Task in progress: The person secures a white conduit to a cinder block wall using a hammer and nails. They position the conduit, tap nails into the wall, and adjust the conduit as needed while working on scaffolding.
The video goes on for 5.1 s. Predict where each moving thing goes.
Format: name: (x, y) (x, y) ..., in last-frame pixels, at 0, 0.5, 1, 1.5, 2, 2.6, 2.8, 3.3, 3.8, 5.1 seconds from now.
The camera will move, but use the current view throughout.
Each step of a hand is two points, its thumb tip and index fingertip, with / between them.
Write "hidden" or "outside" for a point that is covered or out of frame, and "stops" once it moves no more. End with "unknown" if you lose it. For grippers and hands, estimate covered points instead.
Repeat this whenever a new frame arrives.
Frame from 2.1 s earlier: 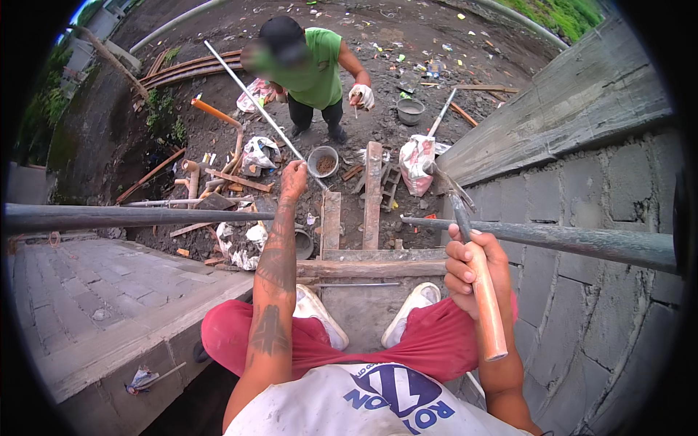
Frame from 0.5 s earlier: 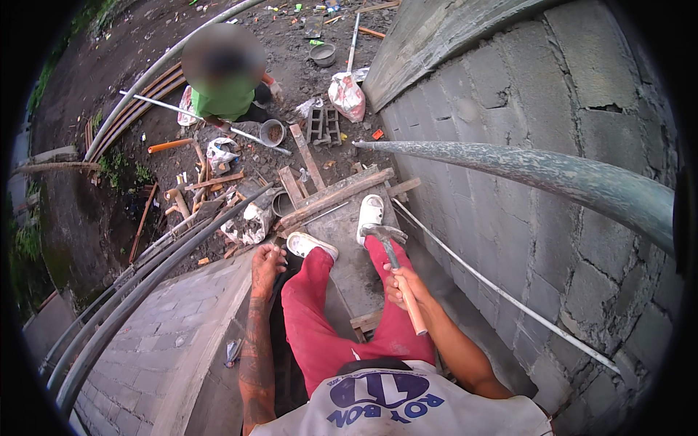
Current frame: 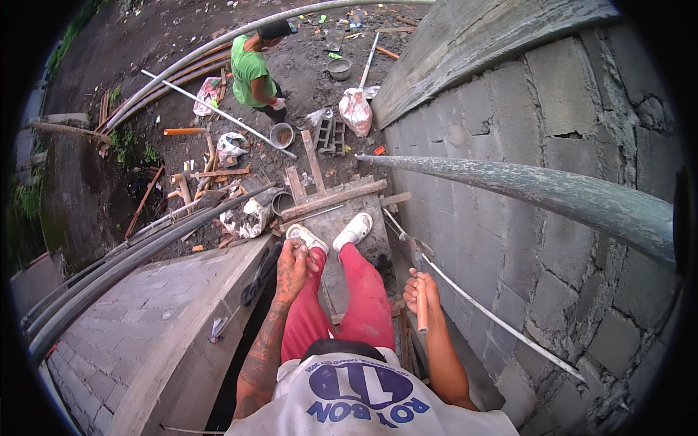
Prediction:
claw hammer with orange handle: (421, 283) (439, 289) (486, 302) (603, 280) (601, 330) (664, 254) hidden hidden hidden hidden
left hand: (303, 247)/(304, 247) (298, 234)/(298, 231) (408, 153)/(410, 148) unknown
right hand: (418, 272)/(413, 270) (437, 283)/(433, 279) (478, 302)/(480, 289) (590, 286)/(586, 288) (583, 339)/(582, 333) (656, 260)/(664, 260) unknown

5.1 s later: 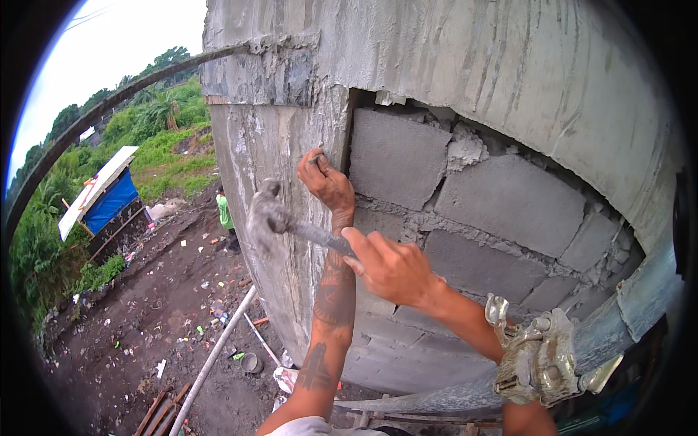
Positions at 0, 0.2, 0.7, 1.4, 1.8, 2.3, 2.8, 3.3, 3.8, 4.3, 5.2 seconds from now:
claw hammer with orange handle: (338, 244) (355, 219) (336, 265) (357, 226) (358, 228) (344, 261) (347, 242) (360, 218) (336, 251) (364, 216) (462, 423)
right hand: (358, 256)/(355, 227) (365, 240)/(371, 214) (354, 259)/(368, 247) (362, 253)/(374, 245) (362, 252)/(375, 237) (353, 254)/(373, 245) (356, 260)/(372, 248) (359, 247)/(374, 235) (354, 245)/(373, 239) (365, 243)/(376, 236) (454, 415)/(458, 415)

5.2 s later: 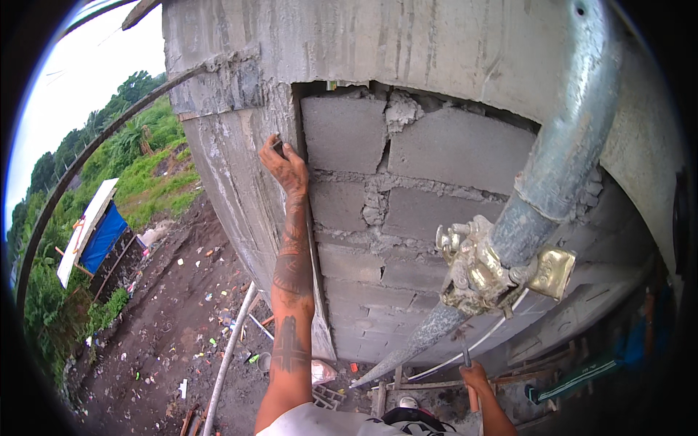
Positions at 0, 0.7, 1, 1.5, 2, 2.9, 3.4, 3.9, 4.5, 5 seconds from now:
claw hammer with orange handle: (470, 376) (482, 422) outside outside (445, 433) stops
thin nylon string: hidden hidden hidden hidden hidden (616, 339) (534, 364) (491, 392) (484, 386) (485, 388)
left hand: (284, 147)/(273, 137) (342, 370)/(342, 367) (438, 393)/(434, 395) (371, 434)/(369, 433) outside (405, 396)/(403, 396) (515, 378)/(515, 371) (479, 388)/(476, 387) (480, 377)/(481, 375) (474, 387)/(473, 378)
right hand: (459, 369)/(464, 369) outside outside outside outside (615, 338)/(611, 338) (534, 367)/(523, 361) (507, 406)/(497, 402) (488, 395)/(477, 397) (496, 387)/(489, 389)

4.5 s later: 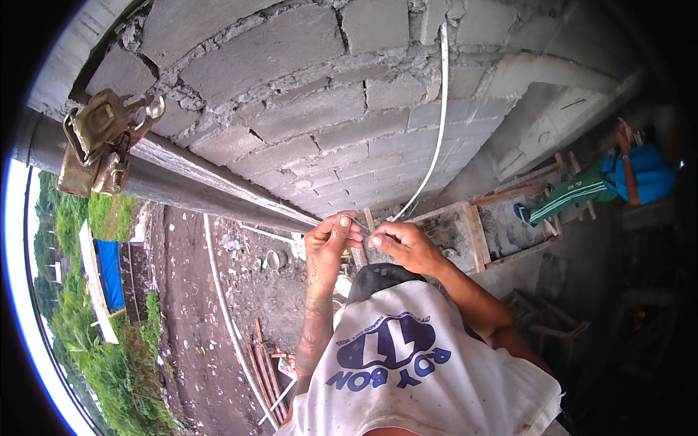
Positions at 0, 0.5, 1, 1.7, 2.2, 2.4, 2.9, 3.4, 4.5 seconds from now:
thin nylon string: (364, 229) (371, 230) (382, 229) (376, 234) (378, 227) (375, 224) (378, 233) (392, 222) (376, 244)
left hand: (344, 219)/(354, 214) (347, 232)/(344, 220) (378, 232)/(381, 224) (352, 217)/(361, 214) (370, 223)/(374, 223) (364, 224)/(369, 224) (357, 258)/(358, 254) (388, 224)/(389, 218) (372, 247)/(372, 244)
right hand: (373, 241)/(369, 242) (389, 227)/(388, 228) (386, 233)/(378, 238) (396, 242)/(386, 236) (388, 231)/(384, 221) (386, 227)/(382, 221) (398, 217)/(396, 213) (394, 228)/(389, 230) (377, 248)/(372, 254)

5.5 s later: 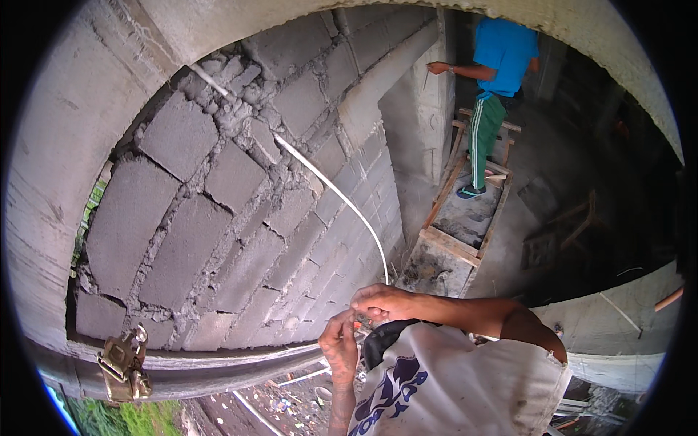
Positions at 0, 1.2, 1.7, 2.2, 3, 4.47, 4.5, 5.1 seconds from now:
thin nylon string: (353, 311) (351, 315) (350, 301) (347, 304) (351, 318) (339, 320) stops
left hand: (351, 319)/(351, 311) (344, 315)/(351, 309) (333, 317)/(339, 305) (339, 311)/(344, 305) (348, 332)/(346, 320) (338, 327)/(333, 323) stops
right hand: (355, 308)/(353, 312) (364, 316)/(357, 313) (355, 297)/(353, 293) (352, 305)/(352, 303) (356, 324)/(362, 326) (341, 317)/(340, 320) stops

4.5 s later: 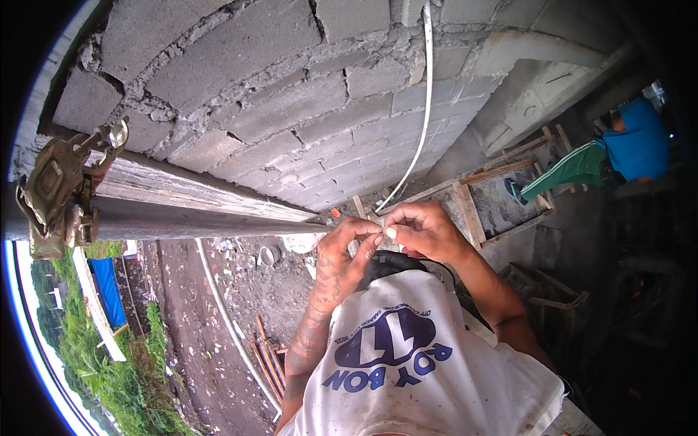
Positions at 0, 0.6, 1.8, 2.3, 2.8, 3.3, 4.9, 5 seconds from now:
thin nylon string: (384, 231) (384, 235) (378, 234) (314, 243) (191, 79) (118, 100) (77, 136) (77, 136)
left hand: (379, 239)/(375, 230) (375, 242)/(378, 235) (365, 245)/(367, 228) (308, 252)/(308, 238) (230, 210)/(189, 214) (258, 188)/(218, 192) (264, 195)/(222, 193) (264, 195)/(223, 193)
right hand: (389, 232)/(381, 231) (390, 237)/(385, 239) (390, 240)/(390, 227) (322, 255)/(320, 240) (184, 99)/(191, 92) (116, 103)/(122, 97) (76, 140)/(83, 133) (77, 140)/(83, 133)

